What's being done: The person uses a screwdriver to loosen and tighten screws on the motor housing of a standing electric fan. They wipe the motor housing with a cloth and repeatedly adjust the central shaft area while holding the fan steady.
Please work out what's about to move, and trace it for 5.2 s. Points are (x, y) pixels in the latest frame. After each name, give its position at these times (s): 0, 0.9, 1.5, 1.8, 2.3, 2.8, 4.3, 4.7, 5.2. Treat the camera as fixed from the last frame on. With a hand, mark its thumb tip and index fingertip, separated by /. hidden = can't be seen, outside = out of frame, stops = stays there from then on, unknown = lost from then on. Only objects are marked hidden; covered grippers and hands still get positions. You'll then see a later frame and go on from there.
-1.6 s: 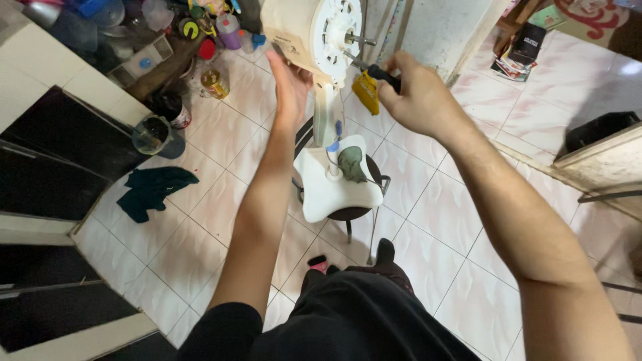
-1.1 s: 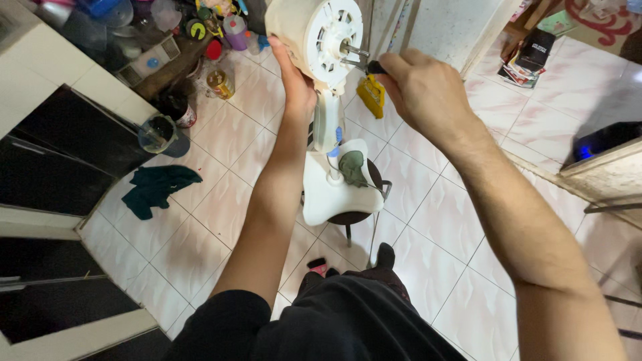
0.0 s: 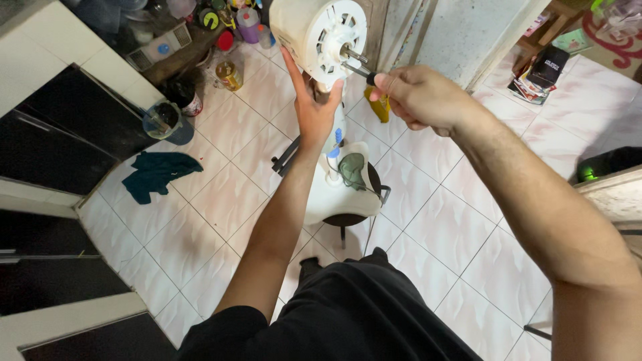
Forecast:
black-handled screwdriver: (371, 78) (375, 78) (375, 73) (389, 76) (371, 66) (383, 69) (372, 76) (384, 79) (384, 82)
left hand: (340, 83)/(281, 50) (344, 82)/(282, 52) (343, 81)/(283, 50) (347, 83)/(285, 50) (344, 84)/(284, 48) (343, 82)/(281, 50) (353, 80)/(289, 50) stops
right hand: (377, 79)/(375, 101) (372, 86)/(383, 84) (372, 81)/(385, 100) (389, 91)/(401, 76) (349, 61)/(351, 60) (368, 80)/(371, 63) (377, 92)/(389, 72) (384, 91)/(399, 66) (386, 84)/(384, 106)

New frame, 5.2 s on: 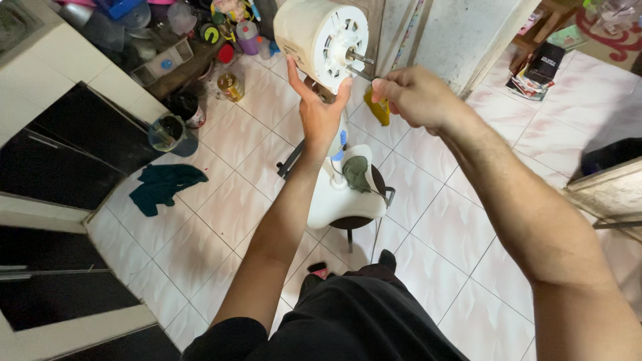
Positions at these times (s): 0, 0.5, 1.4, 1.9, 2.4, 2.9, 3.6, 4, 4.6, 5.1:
black-handled screwdriver: (376, 81) (407, 88) (474, 167) outside outside outside outside outside outside (490, 213)
small metal screw: hidden hidden hidden hidden hidden hidden hidden hidden outside (355, 220)
left hand: (348, 84)/(286, 58) (356, 78)/(278, 53) (356, 101)/(299, 76) (548, 214)/(556, 209) outside outside outside outside outside (357, 229)/(350, 214)
right hand: (378, 83)/(378, 104) (414, 96)/(409, 102) (475, 175)/(464, 168) outside outside outside outside outside outside (498, 221)/(479, 220)

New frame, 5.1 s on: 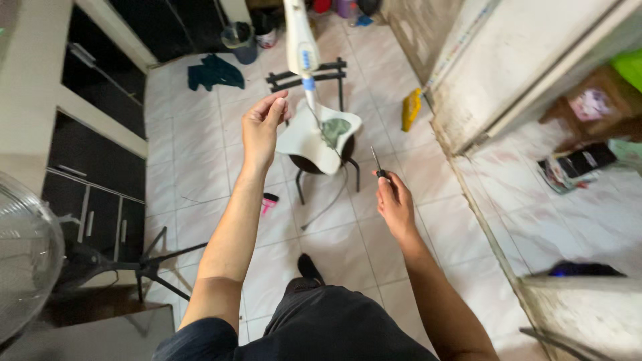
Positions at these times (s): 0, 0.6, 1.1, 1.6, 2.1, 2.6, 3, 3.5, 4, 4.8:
black-handled screwdriver: (381, 173) (347, 61) (346, 13) (342, 14) (341, 18) (309, 27) outside outside outside outside
small metal screw: (285, 96) outside outside outside outside outside outside outside outside outside
left hand: (281, 100)/(286, 93) outside outside outside outside outside outside outside outside outside
right hand: (381, 180)/(373, 176) (348, 66)/(342, 65) (348, 17)/(340, 18) (345, 19)/(336, 21) (344, 21)/(336, 23) (309, 33)/(305, 30) outside outside outside outside

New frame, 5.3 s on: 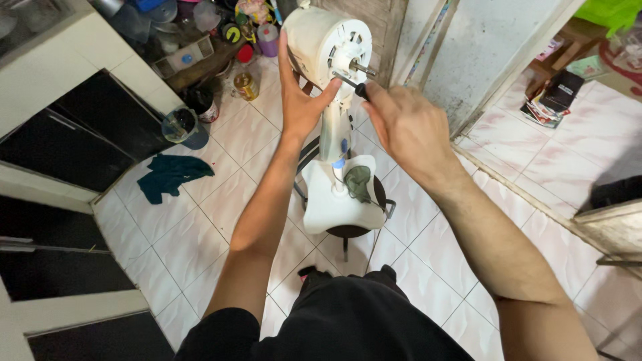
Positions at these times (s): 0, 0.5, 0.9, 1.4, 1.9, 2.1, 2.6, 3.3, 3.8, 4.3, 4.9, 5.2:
left hand: (339, 83)/(282, 35) (341, 88)/(286, 33) (345, 90)/(291, 35) (343, 90)/(288, 35) (342, 93)/(290, 37) (342, 91)/(290, 36) (343, 94)/(290, 36) (344, 99)/(292, 39) (342, 98)/(290, 39) (344, 100)/(291, 39) (333, 99)/(283, 45) (331, 95)/(288, 47)
right hand: (366, 106)/(372, 84) (364, 104)/(380, 102) (377, 116)/(381, 111) (376, 126)/(361, 115) (375, 115)/(385, 110) (383, 93)/(389, 107) (389, 90)/(386, 118) (374, 112)/(384, 107) (360, 112)/(374, 97) (364, 114)/(377, 110) (382, 116)/(377, 99) (369, 114)/(380, 99)

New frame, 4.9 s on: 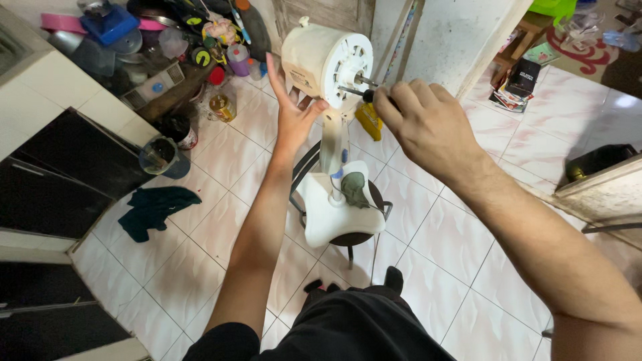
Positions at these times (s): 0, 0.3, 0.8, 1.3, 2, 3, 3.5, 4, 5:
right hand: (391, 112)/(385, 95) (376, 111)/(383, 96) (385, 91)/(376, 119) (381, 96)/(380, 127) (378, 106)/(377, 112) (396, 114)/(389, 97) (374, 110)/(383, 103) (367, 105)/(381, 115) (388, 117)/(389, 91)

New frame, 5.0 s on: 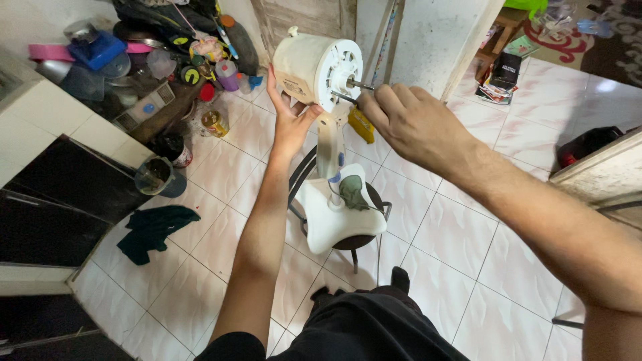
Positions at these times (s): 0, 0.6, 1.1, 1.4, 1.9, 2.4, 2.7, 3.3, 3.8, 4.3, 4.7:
black-handled screwdriver: (356, 102) (357, 102) (363, 103) (364, 99) (372, 111) (499, 152) outside outside outside outside outside
left hand: (321, 105)/(270, 68) (320, 105)/(269, 68) (321, 104)/(271, 68) (323, 107)/(273, 71) (325, 111)/(264, 70) (306, 94)/(273, 70) (423, 144)/(402, 121) outside outside outside outside
right hand: (377, 115)/(377, 91) (379, 120)/(375, 97) (369, 103)/(384, 126) (389, 115)/(391, 98) (374, 125)/(396, 128) (500, 165)/(501, 179) outside outside outside outside outside

